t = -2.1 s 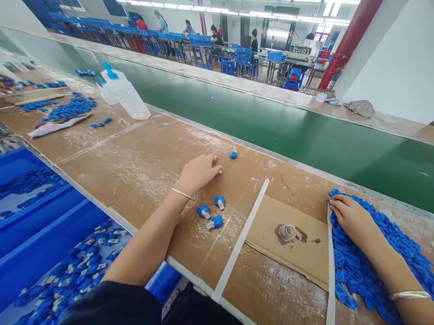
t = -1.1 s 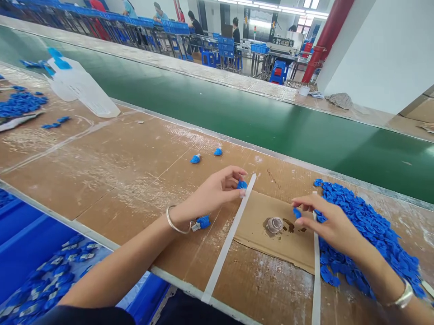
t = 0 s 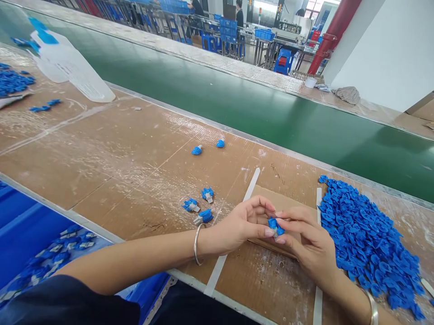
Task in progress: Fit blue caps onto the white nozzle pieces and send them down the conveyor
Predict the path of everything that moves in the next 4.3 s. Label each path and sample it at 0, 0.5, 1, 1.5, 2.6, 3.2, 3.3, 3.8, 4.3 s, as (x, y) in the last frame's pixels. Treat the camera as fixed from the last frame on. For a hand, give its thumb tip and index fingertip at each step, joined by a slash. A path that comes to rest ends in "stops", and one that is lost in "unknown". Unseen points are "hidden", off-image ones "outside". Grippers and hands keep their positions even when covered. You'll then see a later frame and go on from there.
white nozzle piece with blue top: (273, 225) (250, 184) (216, 194) stops
white nozzle piece with blue top: (197, 150) (197, 150) (206, 153) (213, 156) (262, 204) (264, 211) (268, 215) (272, 225) (266, 216)
left hand: (279, 236)/(272, 215) (248, 195)/(258, 196) (215, 156)/(217, 154) (221, 161)/(219, 162) (271, 210)/(264, 210) (272, 208)/(269, 211) (274, 214)/(272, 215) (275, 224)/(276, 220) (273, 212)/(270, 215)
right hand: (279, 234)/(275, 224) (319, 189)/(310, 181) (321, 180)/(314, 180) (327, 180)/(323, 182) (315, 191)/(308, 193) (284, 228)/(281, 213) (289, 228)/(289, 210) (282, 229)/(282, 212) (278, 238)/(269, 212)

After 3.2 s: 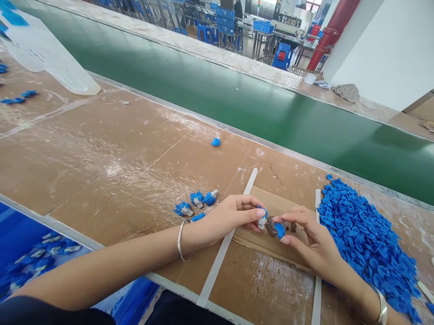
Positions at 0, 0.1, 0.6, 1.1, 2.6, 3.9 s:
white nozzle piece with blue top: (262, 218) (265, 223) (270, 237) (265, 224) hidden (222, 191)
white nozzle piece with blue top: (216, 142) (216, 142) (216, 142) (216, 142) (260, 190) (264, 212)
left hand: (270, 215)/(267, 216) (273, 221)/(270, 220) (274, 234)/(275, 227) (272, 219)/(268, 221) (261, 199)/(265, 187) (270, 198)/(266, 211)
right hand: (283, 235)/(280, 219) (288, 236)/(288, 217) (281, 238)/(281, 219) (276, 247)/(267, 220) (305, 201)/(298, 203) (282, 239)/(276, 226)

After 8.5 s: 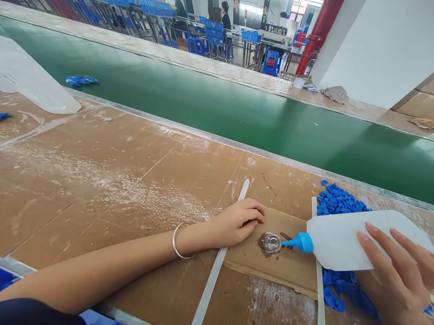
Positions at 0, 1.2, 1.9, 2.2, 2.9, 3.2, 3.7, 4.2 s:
white glue bottle with blue tip: (356, 240) (360, 241) (350, 238) (351, 236) (347, 234) (344, 234) (345, 239) (345, 241)
right hand: (356, 240)/(359, 239) (358, 243)/(369, 235) (349, 240)/(344, 232) (351, 237)/(345, 230) (354, 238)/(341, 225) (349, 237)/(338, 226) (354, 245)/(342, 229) (349, 246)/(337, 233)

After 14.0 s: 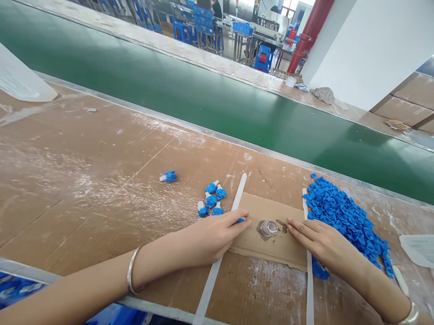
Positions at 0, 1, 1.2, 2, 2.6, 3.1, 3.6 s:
white nozzle piece with blue top: (241, 220) (250, 242) (245, 245) (245, 244) (201, 195) (178, 170) (178, 170)
small blue cap: hidden (271, 238) (263, 243) hidden hidden hidden hidden
left hand: (226, 233)/(249, 228) (256, 255)/(260, 239) (255, 258)/(260, 242) (249, 249)/(252, 241) (189, 170)/(191, 169) (213, 184)/(215, 184) (215, 184)/(215, 188)
right hand: (305, 234)/(287, 229) (273, 248)/(273, 225) (265, 253)/(266, 229) (263, 269)/(256, 237) (309, 197)/(301, 194) (304, 197)/(301, 197) (302, 207)/(289, 202)

